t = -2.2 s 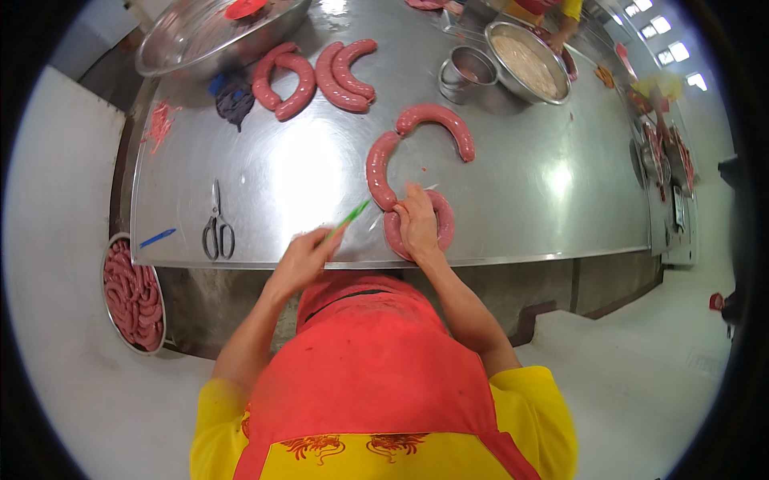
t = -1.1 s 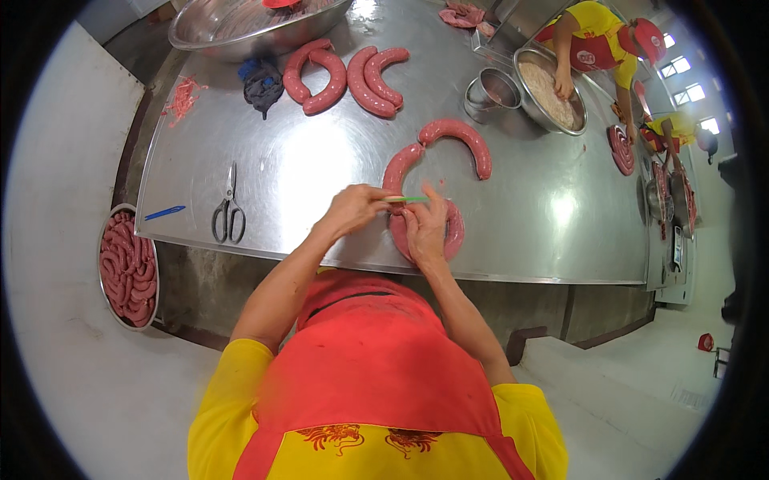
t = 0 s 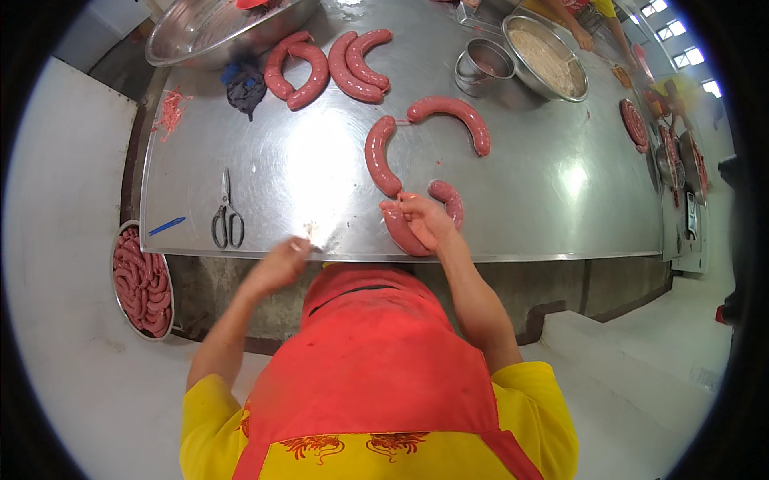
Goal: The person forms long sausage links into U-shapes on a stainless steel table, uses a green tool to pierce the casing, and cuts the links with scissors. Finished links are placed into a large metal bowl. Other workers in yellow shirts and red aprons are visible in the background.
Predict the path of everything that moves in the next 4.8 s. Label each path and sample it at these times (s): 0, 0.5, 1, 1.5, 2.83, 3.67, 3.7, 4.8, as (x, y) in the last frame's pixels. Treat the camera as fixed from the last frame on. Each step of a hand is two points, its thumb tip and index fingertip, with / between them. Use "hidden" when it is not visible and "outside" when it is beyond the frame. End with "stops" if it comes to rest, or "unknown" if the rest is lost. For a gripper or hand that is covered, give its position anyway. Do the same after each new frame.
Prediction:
green netting needle with string: (305, 240) (401, 212) (179, 136) (346, 242) (272, 185) stops
black-handled scissors: (227, 215) (227, 215) (227, 215) (227, 215) (231, 205) (345, 242) (344, 243) (230, 203)
single curved sausage: (433, 240) (440, 238) (404, 247) (431, 239) (414, 235) (362, 266) (359, 266) (310, 240)
left hand: (313, 236)/(310, 242) (405, 234)/(413, 222) (168, 134)/(209, 140) (343, 255)/(343, 254) (233, 222)/(220, 211) (344, 267)/(355, 239) (345, 265)/(357, 237) (242, 217)/(225, 203)
right hand: (404, 201)/(395, 192) (403, 209)/(395, 216) (400, 182)/(392, 192) (398, 225)/(405, 201) (375, 211)/(377, 199) (378, 215)/(366, 201) (378, 217)/(366, 201) (397, 73)/(398, 77)

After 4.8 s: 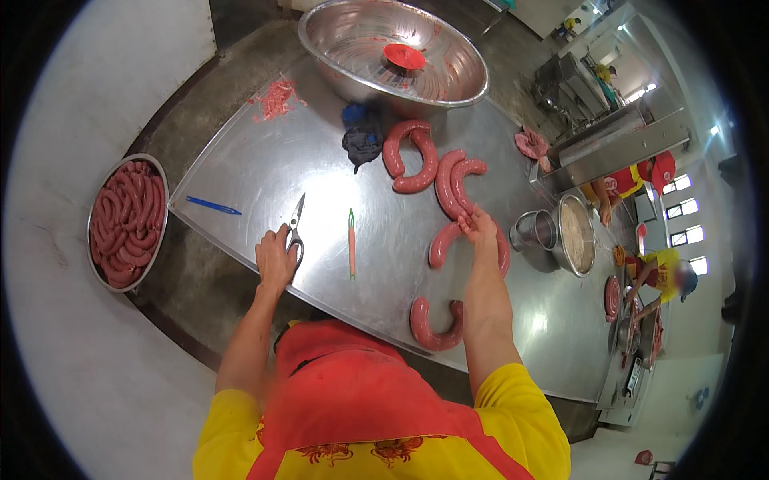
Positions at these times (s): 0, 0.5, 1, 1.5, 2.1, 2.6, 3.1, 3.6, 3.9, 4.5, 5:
linked pair of sausages: (463, 234) (474, 233) (484, 213) (439, 167) (426, 179) (253, 133) (111, 140) (107, 192) (113, 207) (120, 205) (120, 205)
pair of curved sausages: (454, 184) (454, 184) (450, 171) (433, 160) (412, 173) (207, 145) (101, 142) (112, 193) (121, 209) hidden hidden
pair of curved sausages: (410, 156) (410, 156) (410, 156) (411, 143) (406, 167) (205, 142) (95, 142) (108, 193) (116, 208) hidden hidden
left hand: (292, 247)/(284, 225) (321, 238)/(314, 221) (330, 254)/(331, 246) (256, 283)/(256, 274) (210, 386)/(215, 387) (177, 346)/(180, 344) (209, 385)/(212, 386) (207, 386)/(216, 387) (192, 376)/(201, 383) (162, 369)/(171, 372) (150, 350)/(156, 352)
right hand: (475, 203)/(472, 206) (451, 205)/(455, 207) (467, 167)/(464, 167) (401, 166)/(414, 155) (449, 128)/(445, 137) (247, 30)/(243, 38) (94, 116)/(98, 121) (113, 222)/(116, 215) (127, 252)/(124, 238) (131, 256)/(127, 242) (158, 267)/(162, 263)

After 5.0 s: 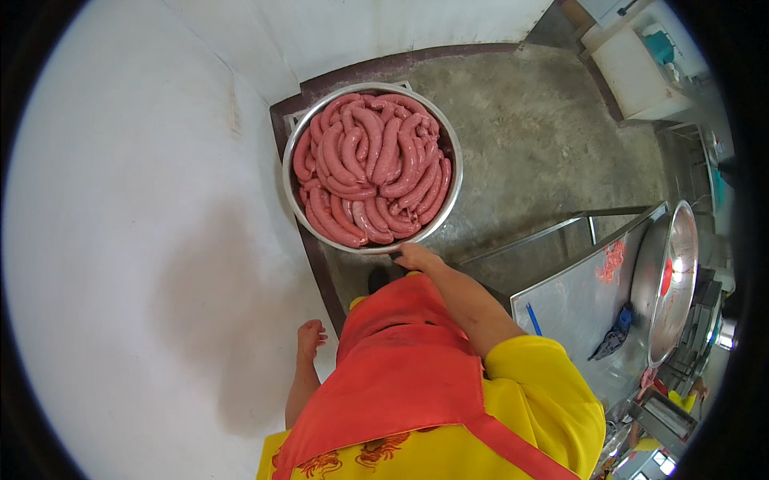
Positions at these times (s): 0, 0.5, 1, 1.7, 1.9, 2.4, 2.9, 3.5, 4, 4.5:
single curved sausage: hidden hidden (531, 454) (531, 454) (531, 454) (543, 442) (578, 427) (586, 427) (584, 431) (577, 432)
left hand: (320, 321)/(321, 322) (326, 301)/(328, 302) (448, 326)/(451, 318) outside outside (545, 430)/(548, 433) (552, 427)/(559, 421) (563, 433)/(562, 425) (559, 432)/(562, 427) (557, 437)/(560, 433)
right hand: (395, 260)/(397, 253) (459, 336)/(461, 336) (504, 405)/(506, 399) unknown

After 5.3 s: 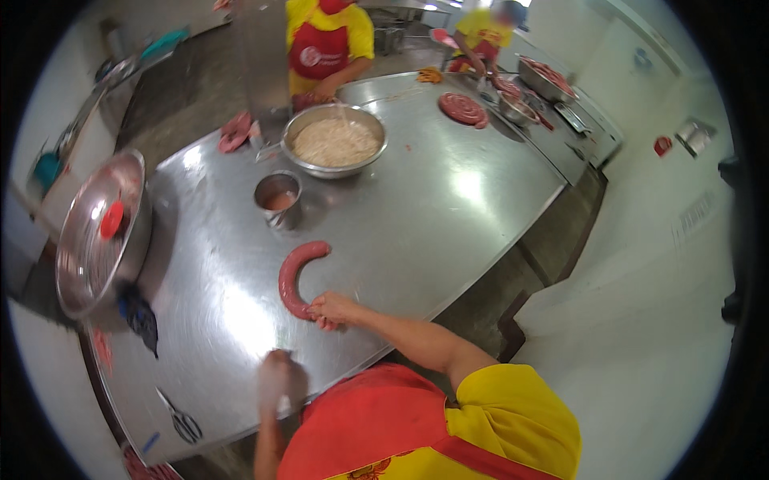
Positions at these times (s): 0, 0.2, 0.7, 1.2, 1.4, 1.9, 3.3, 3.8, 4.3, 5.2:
green netting needle with string: (286, 342) (318, 324) (225, 289) (285, 335) (311, 352) (345, 300) hidden (352, 322) (116, 386) (317, 325)
single curved sausage: (290, 274) (291, 268) (299, 282) (301, 281) (305, 275) (331, 266) (312, 285) (310, 285) (312, 289) (326, 283)
left hand: (279, 357)/(280, 357) (318, 329)/(320, 326) (219, 286)/(226, 275) (242, 353)/(250, 351) (304, 350)/(309, 347) (330, 304)/(329, 292) (245, 405)/(247, 403) (349, 326)/(348, 311) (122, 384)/(132, 380) (316, 336)/(308, 334)
right hand: (312, 309)/(317, 317) (309, 306)/(306, 314) (317, 322)/(317, 324) (317, 311)/(318, 324) (325, 316)/(326, 320) (335, 303)/(334, 308) (335, 325)/(335, 327) (337, 317)/(334, 319) (346, 318)/(347, 319) (403, 260)/(401, 260)

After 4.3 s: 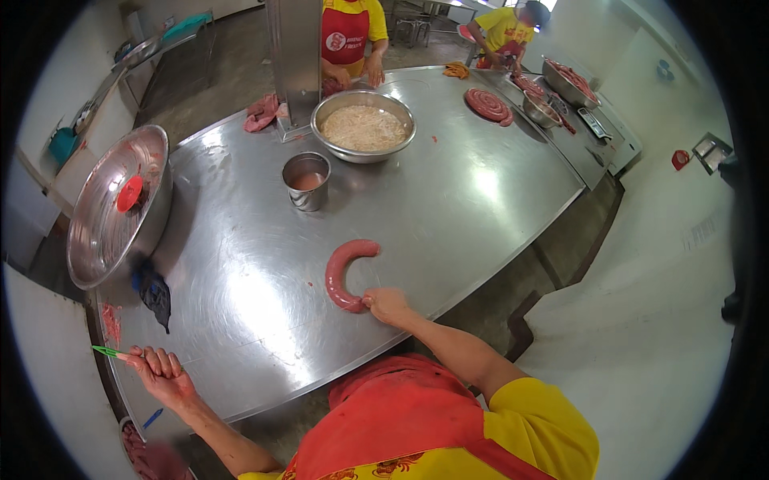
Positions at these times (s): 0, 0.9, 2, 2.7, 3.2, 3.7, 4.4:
green netting needle with string: (126, 356) (339, 304) (337, 374) (335, 282) (256, 294) (219, 353) (227, 361)
single curved sausage: (335, 270) (350, 264) (350, 264) (337, 283) (260, 298) (192, 338) (192, 338)
long coiled sausage: (488, 106) (488, 106) (486, 110) (476, 153) (438, 238) (429, 249) (423, 241)
left hand: (133, 356)/(143, 351) (334, 317)/(326, 316) (329, 374)/(333, 383) (333, 292)/(311, 293) (264, 298)/(245, 305) (231, 363)/(223, 358) (426, 328)/(416, 317)
right hand: (366, 301)/(366, 303) (424, 248)/(423, 249) (470, 121)/(478, 104) (463, 175)/(472, 156) (470, 263)/(456, 255) (434, 288)/(414, 272) (425, 271)/(416, 260)

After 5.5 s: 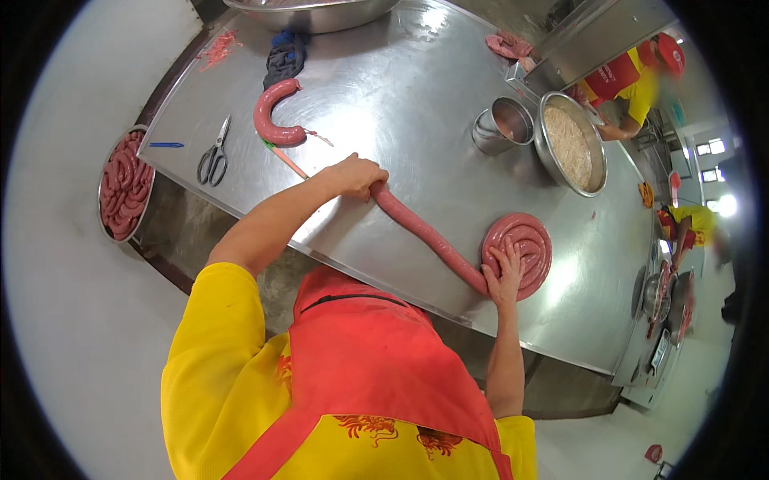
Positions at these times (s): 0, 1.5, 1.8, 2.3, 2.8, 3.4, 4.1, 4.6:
green netting needle with string: (288, 162) (264, 143) (244, 133) (280, 109) (268, 123) (300, 132) (162, 204) (164, 255)
single curved sausage: (264, 114) (264, 114) (264, 114) (298, 114) (323, 119) (325, 124) (306, 150) (309, 155)
long coiled sausage: (514, 254) (471, 225) (510, 218) (476, 189) (484, 182) stops
left hand: (366, 194)/(377, 187) (301, 153)/(276, 145) (263, 135)/(258, 137) (307, 119)/(290, 116) (285, 132)/(292, 130) (314, 123)/(315, 116) (152, 200)/(160, 181) (150, 258)/(152, 243)
right hand: (487, 268)/(493, 251) (427, 118)/(433, 125) (388, 104)/(385, 108) (332, 135)/(327, 145) (347, 157)/(352, 158) (345, 178)/(339, 180) (345, 180)/(346, 190) (348, 195)/(354, 201)

